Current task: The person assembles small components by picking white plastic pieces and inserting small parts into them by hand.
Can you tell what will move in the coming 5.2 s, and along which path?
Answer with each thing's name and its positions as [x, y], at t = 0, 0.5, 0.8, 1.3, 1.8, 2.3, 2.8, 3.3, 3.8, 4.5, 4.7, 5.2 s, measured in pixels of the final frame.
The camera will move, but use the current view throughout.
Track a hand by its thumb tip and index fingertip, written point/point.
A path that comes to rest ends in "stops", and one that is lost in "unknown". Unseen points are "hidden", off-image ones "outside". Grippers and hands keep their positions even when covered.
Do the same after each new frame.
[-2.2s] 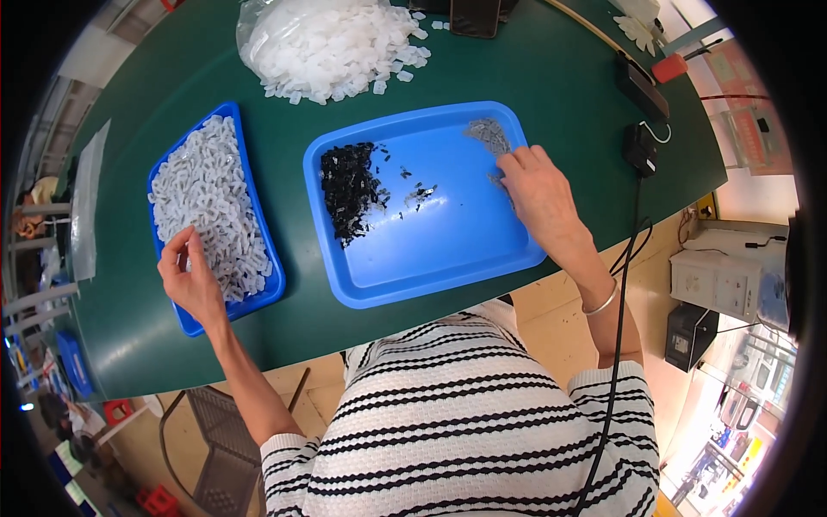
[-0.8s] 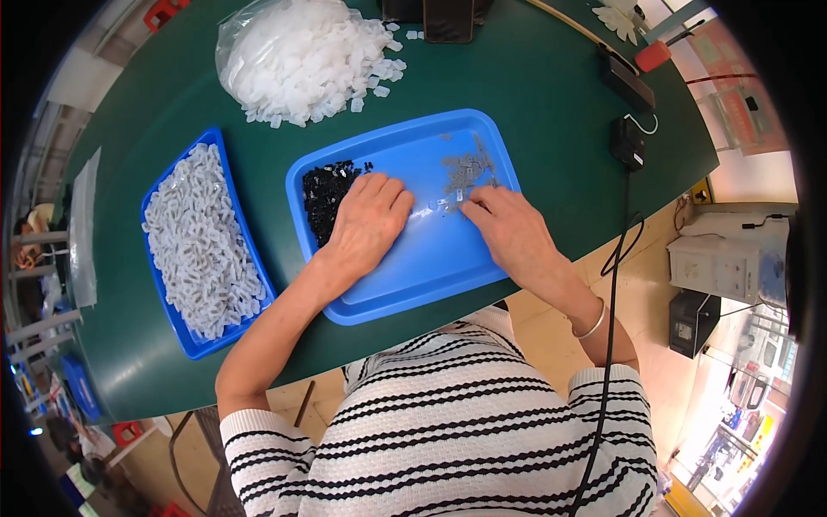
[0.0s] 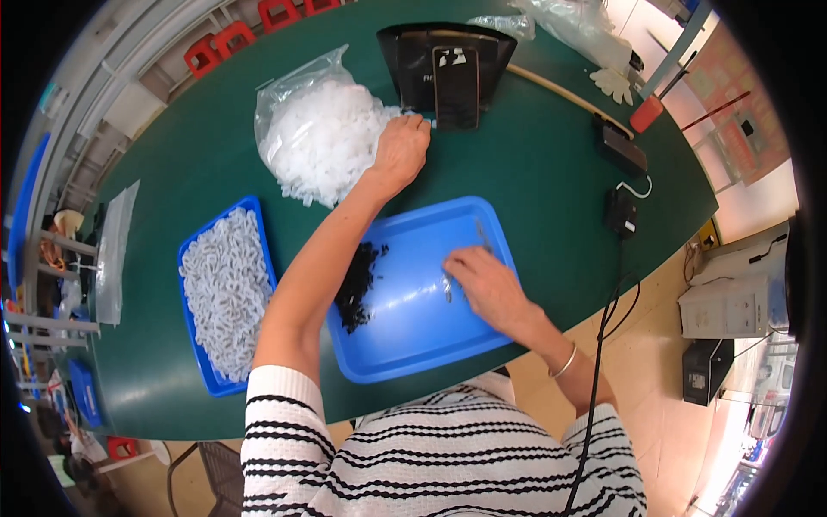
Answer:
small translucent white plastic piece: [427, 129] [427, 129] [427, 129] [430, 137] [432, 145] [413, 151] [428, 154] [427, 165] [360, 272] [344, 293] [368, 300] [313, 296]
heap of small grey metal clips: [455, 277] [459, 272] [477, 268] stops
left hand: [413, 141]/[423, 128] [412, 150]/[414, 146] [400, 122]/[397, 122] [401, 111]/[402, 109] [404, 150]/[406, 147] [408, 122]/[401, 115] [399, 158]/[411, 155] [382, 190]/[399, 169] [355, 264]/[360, 256] [343, 293]/[348, 274] [368, 295]/[373, 282] [310, 297]/[313, 283]
right hand: [468, 282]/[452, 266] [464, 288]/[446, 270] [486, 241]/[471, 226] [439, 146]/[436, 142] [443, 162]/[438, 162] [425, 170]/[420, 161] [436, 161]/[428, 159] [430, 168]/[431, 162] [396, 251]/[393, 245] [395, 266]/[396, 264] [403, 275]/[407, 273] [423, 253]/[416, 249]

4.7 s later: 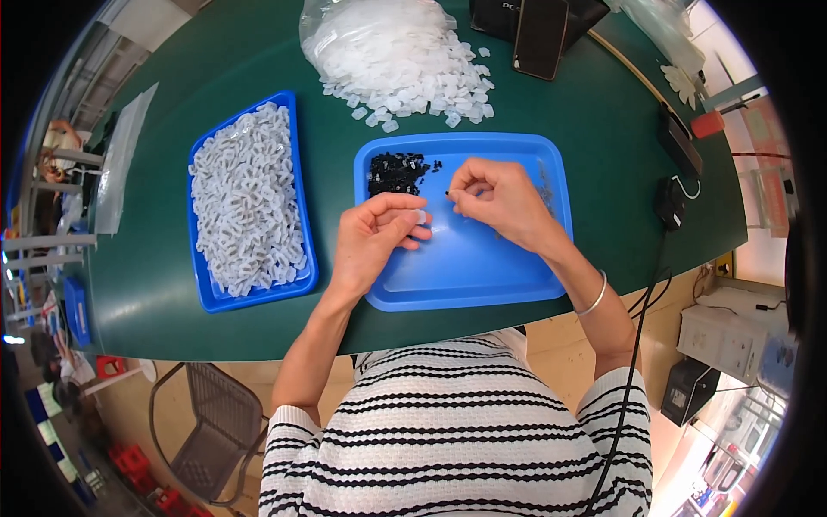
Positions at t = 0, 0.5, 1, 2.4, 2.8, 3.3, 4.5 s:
small translucent white plastic piece: [420, 216] [349, 203] [386, 209] [445, 208] [445, 200] [454, 195] [459, 189]
left hand: [413, 213]/[420, 200] [344, 204]/[351, 189] [381, 208]/[389, 193] [444, 197]/[449, 197] [442, 197]/[453, 186] [448, 201]/[448, 176] [452, 197]/[447, 185]
right hand: [456, 199]/[459, 199] [479, 181]/[473, 176] [454, 173]/[447, 166] [460, 197]/[455, 194] [472, 198]/[473, 195] [464, 202]/[468, 200] [470, 198]/[475, 188]

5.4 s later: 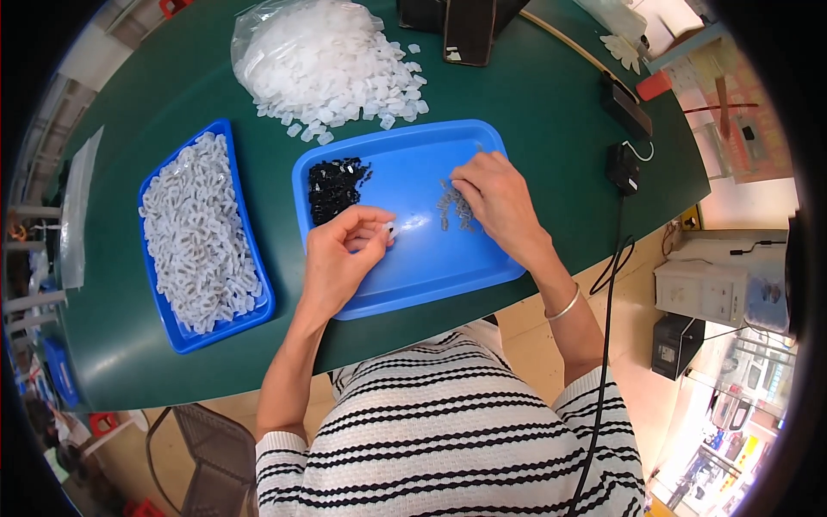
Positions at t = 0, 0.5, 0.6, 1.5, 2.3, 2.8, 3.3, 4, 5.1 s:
small flat metal clip: hidden hidden hidden hidden [397, 221] [397, 240] hidden hidden hidden
left hand: [383, 235]/[387, 224] [391, 218]/[392, 211] [391, 219]/[392, 212] [390, 221]/[393, 213] [388, 230]/[385, 213] [389, 242]/[390, 228] [182, 246]/[179, 236] [301, 189]/[304, 159] [336, 133]/[332, 133]
right hand: [464, 183]/[463, 178] [453, 179]/[450, 175] [458, 178]/[454, 175] [434, 183]/[435, 175] [402, 222]/[408, 220] [400, 241]/[407, 238] [386, 169]/[381, 162] [387, 177]/[376, 168] [407, 168]/[402, 167]

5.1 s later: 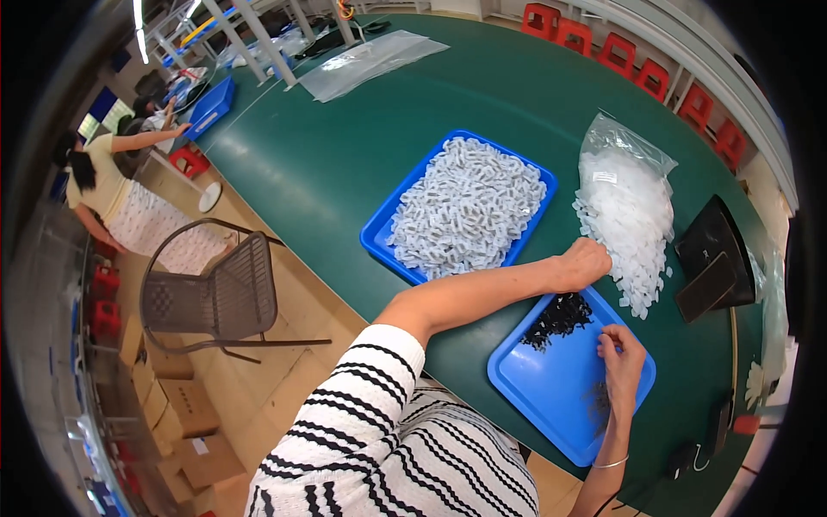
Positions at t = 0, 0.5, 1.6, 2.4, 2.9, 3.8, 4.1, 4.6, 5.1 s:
small translucent white plastic piece: hidden [590, 335] [590, 351] [589, 351] [574, 361] [566, 371] [567, 370] [574, 362] [572, 364]
tiny black insert: hidden hidden [592, 353] [588, 354] [573, 362] [568, 368] [567, 369] [574, 362] [573, 365]
left hand: [591, 269]/[589, 266] [587, 331]/[592, 326] [581, 353]/[593, 342] [585, 354]/[589, 343] [571, 361]/[575, 355] [561, 368]/[569, 364] [561, 367]/[570, 364] [572, 362]/[576, 360] [570, 363]/[577, 359]
right hand: [605, 337]/[604, 333] [593, 351]/[598, 340] [594, 362]/[610, 349] [587, 361]/[591, 357] [575, 370]/[578, 369] [562, 380]/[568, 380] [619, 395]/[622, 392] [611, 399]/[610, 391] [605, 383]/[606, 383]

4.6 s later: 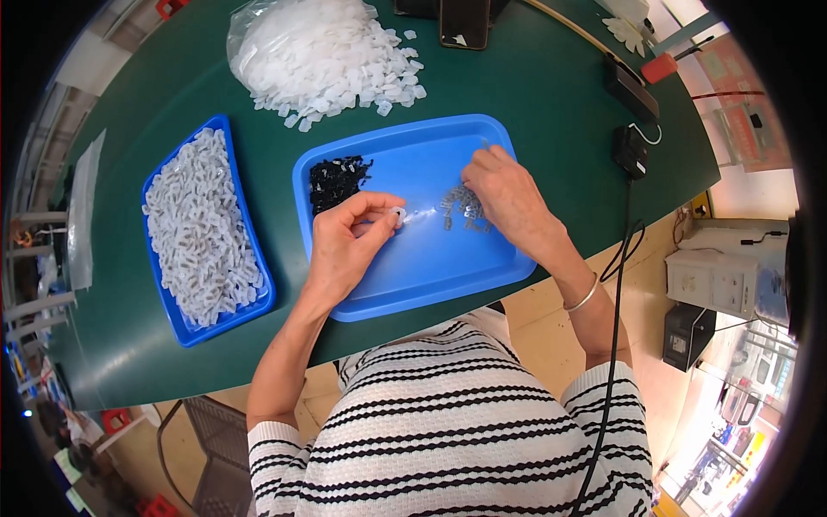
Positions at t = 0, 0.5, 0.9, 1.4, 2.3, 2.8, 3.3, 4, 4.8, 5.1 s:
small translucent white plastic piece: [398, 213] [400, 216] [407, 220] [404, 221] [390, 236] hidden hidden hidden hidden hidden
small translucent white plastic piece: hidden hidden hidden hidden hidden hidden [307, 125] [311, 188] [361, 203] [380, 200]
small flat metal clip: hidden [440, 193] [415, 216] [409, 220] [391, 236] hidden hidden hidden hidden hidden
left hand: [395, 218]/[399, 210] [397, 219]/[400, 206] [399, 225]/[404, 215] [396, 230]/[399, 217] [386, 240]/[388, 228] [175, 229]/[172, 220] [301, 132]/[294, 127] [309, 194]/[311, 177] [356, 208]/[358, 191] [375, 207]/[377, 191]
right hand: [485, 188]/[475, 183] [451, 192]/[453, 190] [432, 213]/[425, 206] [423, 215]/[412, 194] [397, 236]/[387, 212] [383, 180]/[380, 174] [384, 179]/[385, 177] [402, 191]/[398, 184] [407, 186]/[403, 184] [404, 196]/[400, 193]

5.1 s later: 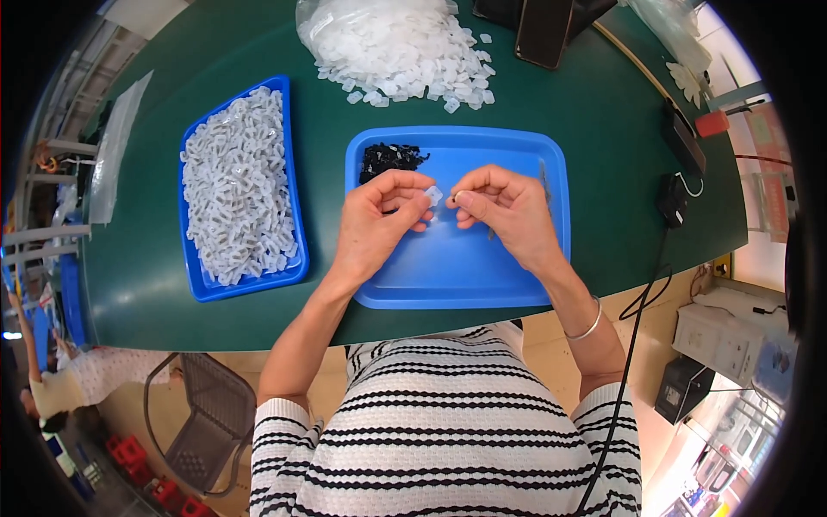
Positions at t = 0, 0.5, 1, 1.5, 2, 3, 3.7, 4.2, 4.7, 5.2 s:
small translucent white plastic piece: [433, 195] [439, 194] [449, 195] [454, 200] [456, 210] [449, 220] [458, 211] [456, 209] [452, 231] hidden
tiny black insert: [454, 198] [454, 205] [452, 199] [451, 201] [455, 212] [449, 222] [459, 212] [454, 210] hidden hidden
small flat metal clip: hidden hidden hidden hidden hidden hidden [484, 210] [462, 210] [452, 231] hidden
left hand: [427, 201]/[431, 185] [435, 195]/[430, 192] [448, 206]/[441, 194] [444, 209]/[440, 198] [449, 214]/[445, 202] [440, 225]/[446, 217] [454, 213]/[458, 204] [449, 214]/[449, 203] [441, 233]/[447, 221] [210, 173]/[207, 167]
right hand: [459, 197]/[455, 193] [458, 207]/[454, 205] [460, 201]/[462, 201] [459, 204]/[470, 184] [458, 214]/[468, 188] [516, 199]/[513, 190] [492, 208]/[494, 206] [466, 211]/[467, 212] [456, 234]/[460, 232] [449, 165]/[442, 151]

